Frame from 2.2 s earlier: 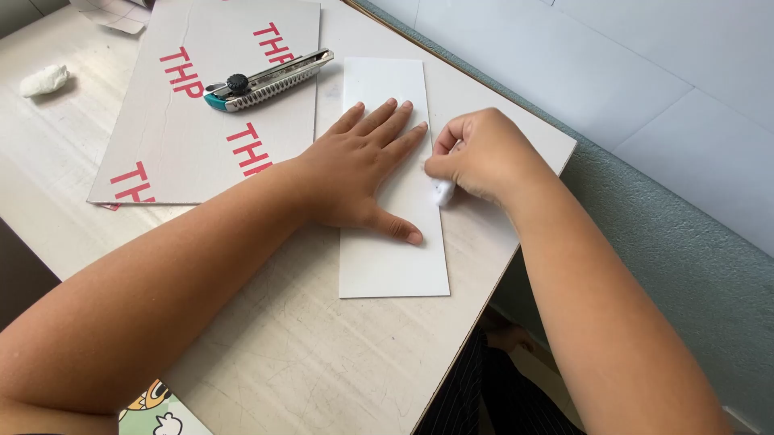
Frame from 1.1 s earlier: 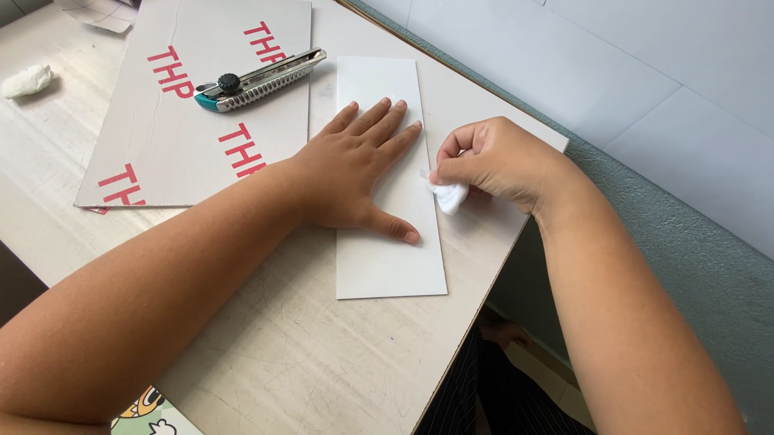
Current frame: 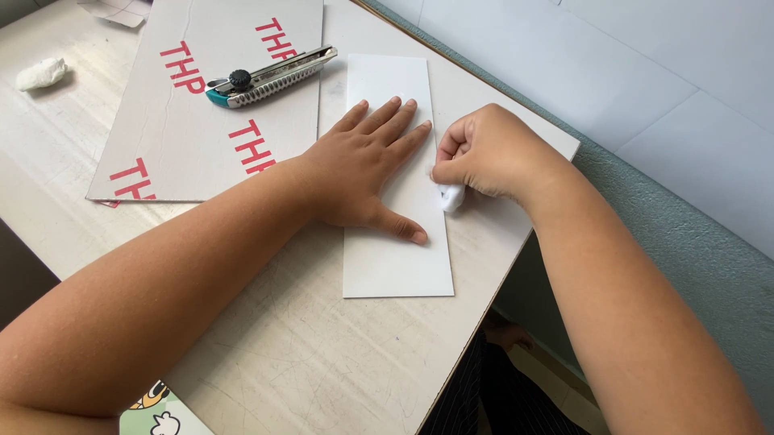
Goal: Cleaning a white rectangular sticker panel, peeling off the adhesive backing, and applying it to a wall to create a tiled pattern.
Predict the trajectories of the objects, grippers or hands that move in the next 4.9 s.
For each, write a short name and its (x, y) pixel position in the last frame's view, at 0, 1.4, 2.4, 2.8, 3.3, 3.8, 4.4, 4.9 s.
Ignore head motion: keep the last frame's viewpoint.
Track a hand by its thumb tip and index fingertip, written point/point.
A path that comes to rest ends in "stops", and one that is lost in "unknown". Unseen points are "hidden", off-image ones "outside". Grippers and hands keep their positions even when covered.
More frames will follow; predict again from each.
crumpled white wipe: (451, 196) (459, 203) (462, 208) (458, 205) (456, 207) (456, 206) (462, 213) (464, 159)
left hand: (425, 244)/(430, 123) (426, 242)/(429, 121) (426, 242)/(429, 121) (425, 242)/(428, 122) (425, 243)/(428, 121) (424, 242)/(427, 122) (424, 242)/(427, 122) (421, 244)/(420, 111)
right hand: (440, 177)/(443, 178) (437, 185)/(441, 188) (443, 194)/(442, 199) (440, 187)/(440, 193) (441, 191)/(438, 197) (443, 186)/(440, 192) (449, 195)/(449, 201) (453, 134)/(462, 135)

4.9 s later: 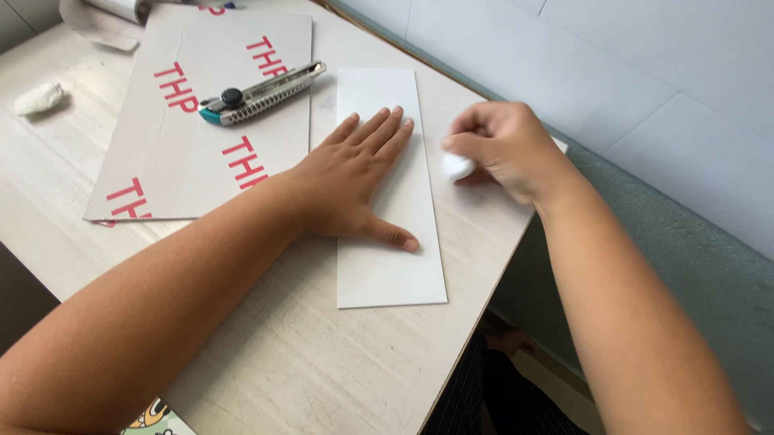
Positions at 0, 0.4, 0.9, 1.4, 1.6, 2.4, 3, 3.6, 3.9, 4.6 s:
crumpled white wipe: (456, 166) (435, 201) (421, 182) (402, 72) (415, 129) (363, 112) (350, 124) (363, 91) (364, 98) (424, 259)
left hand: (417, 251)/(412, 121) (406, 250)/(396, 114) (401, 262)/(384, 121) (404, 261)/(371, 109) (404, 261)/(363, 112) (404, 263)/(346, 115) (406, 258)/(338, 116) (407, 258)/(335, 116) (407, 258)/(337, 116) (408, 261)/(378, 110)
right hand: (444, 142)/(453, 143) (437, 178)/(438, 163) (414, 176)/(421, 185) (405, 77)/(413, 85) (409, 121)/(416, 123) (368, 116)/(368, 115) (359, 124)/(353, 127) (369, 88)/(363, 98) (367, 94)/(375, 108) (427, 263)/(422, 260)

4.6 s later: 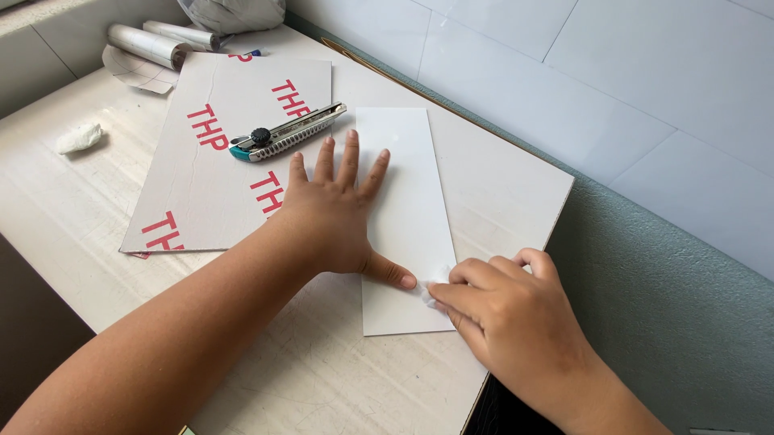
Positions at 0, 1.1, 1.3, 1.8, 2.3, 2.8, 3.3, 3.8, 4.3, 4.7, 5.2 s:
crumpled white wipe: (434, 294) (447, 270) (440, 229) (439, 226) (437, 224) (442, 227) (445, 230) (445, 231) (442, 226) (442, 230) (441, 222)
right hand: (437, 298)/(432, 295) (435, 253)/(442, 268) (433, 209)/(436, 223) (433, 204)/(440, 223) (431, 203)/(434, 218) (434, 207)/(437, 222) (437, 209)/(442, 225) (439, 210)/(442, 227) (434, 203)/(438, 221) (432, 209)/(438, 223) (432, 203)/(438, 214)

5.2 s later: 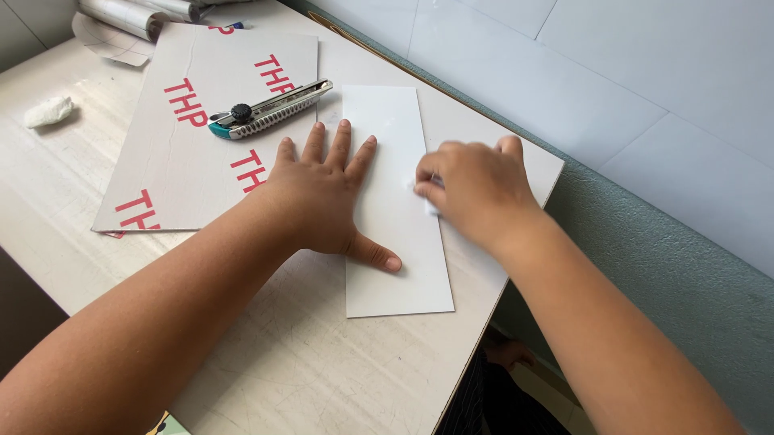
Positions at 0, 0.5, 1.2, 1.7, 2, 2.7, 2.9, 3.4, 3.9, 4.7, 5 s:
crumpled white wipe: (429, 203) (441, 208) (449, 239) (447, 244) (440, 208) (455, 239) (447, 212) (440, 203) (451, 215) (454, 216) (450, 201)
right hand: (420, 183)/(426, 196) (429, 187)/(434, 202) (436, 220)/(441, 231) (431, 227)/(438, 237) (427, 188)/(431, 201) (435, 220)/(442, 223) (433, 189)/(438, 200) (434, 193)/(440, 209) (435, 197)/(439, 209) (433, 198)/(447, 208) (433, 181)/(442, 191)

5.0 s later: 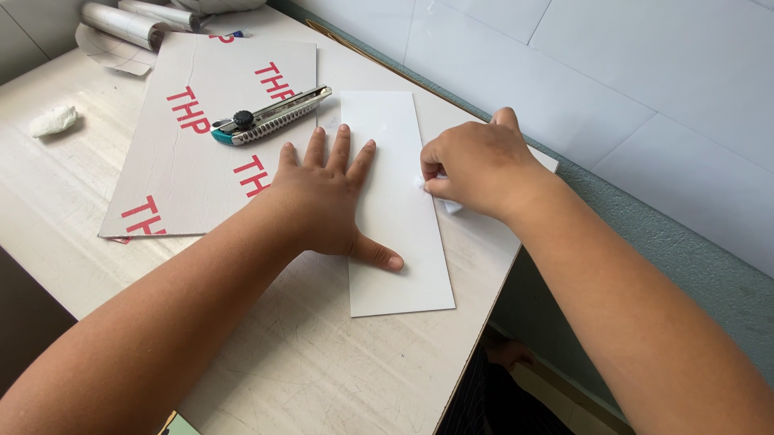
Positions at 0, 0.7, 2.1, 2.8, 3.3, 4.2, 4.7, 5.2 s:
crumpled white wipe: (447, 202) (418, 213) (483, 312) (356, 126) (78, 61) (83, 87) stops
small white tissue wad: (53, 121) (53, 121) (53, 121) (53, 121) (104, 84) (189, 22) (376, 107) (419, 128)
left hand: (406, 274)/(373, 140) (405, 273)/(371, 139) (408, 261)/(373, 146) (384, 121)/(376, 92) (103, 59)/(72, 59) (180, 36)/(186, 7) (386, 116)/(379, 89) (401, 278)/(382, 131)
right hand: (430, 183)/(439, 192) (421, 212)/(429, 219) (432, 297)/(429, 291) (373, 113)/(376, 95) (401, 112)/(392, 111) (415, 109)/(408, 112) (382, 113)/(379, 107) (425, 130)/(422, 122)

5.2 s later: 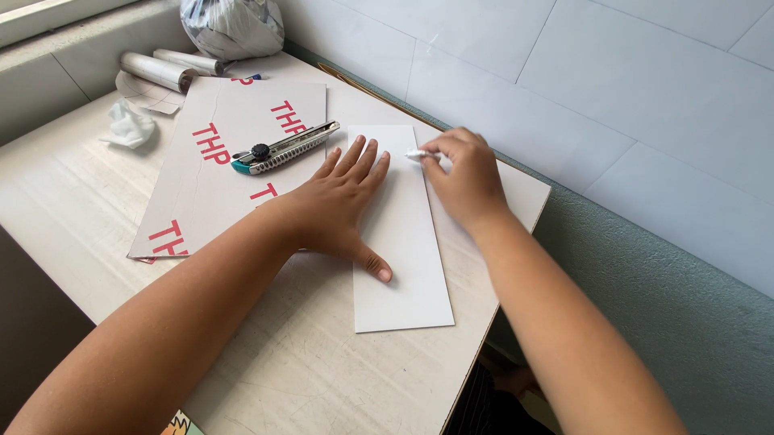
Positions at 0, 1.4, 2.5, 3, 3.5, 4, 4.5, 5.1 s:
small white tissue wad: (420, 156) (433, 318) (403, 226) (425, 294) (386, 142) (387, 254) (401, 204) (364, 194)
left hand: (403, 293)/(385, 159) (391, 285)/(386, 160) (401, 291)/(382, 165) (387, 282)/(386, 159) (379, 280)/(367, 145) (378, 282)/(366, 143) (370, 278)/(352, 136) (383, 274)/(349, 154)
right hand: (425, 157)/(422, 151) (453, 324)/(435, 317) (405, 232)/(408, 233) (442, 291)/(430, 299) (392, 138)/(389, 145) (395, 259)/(397, 269) (400, 205)/(402, 208) (377, 200)/(378, 204)

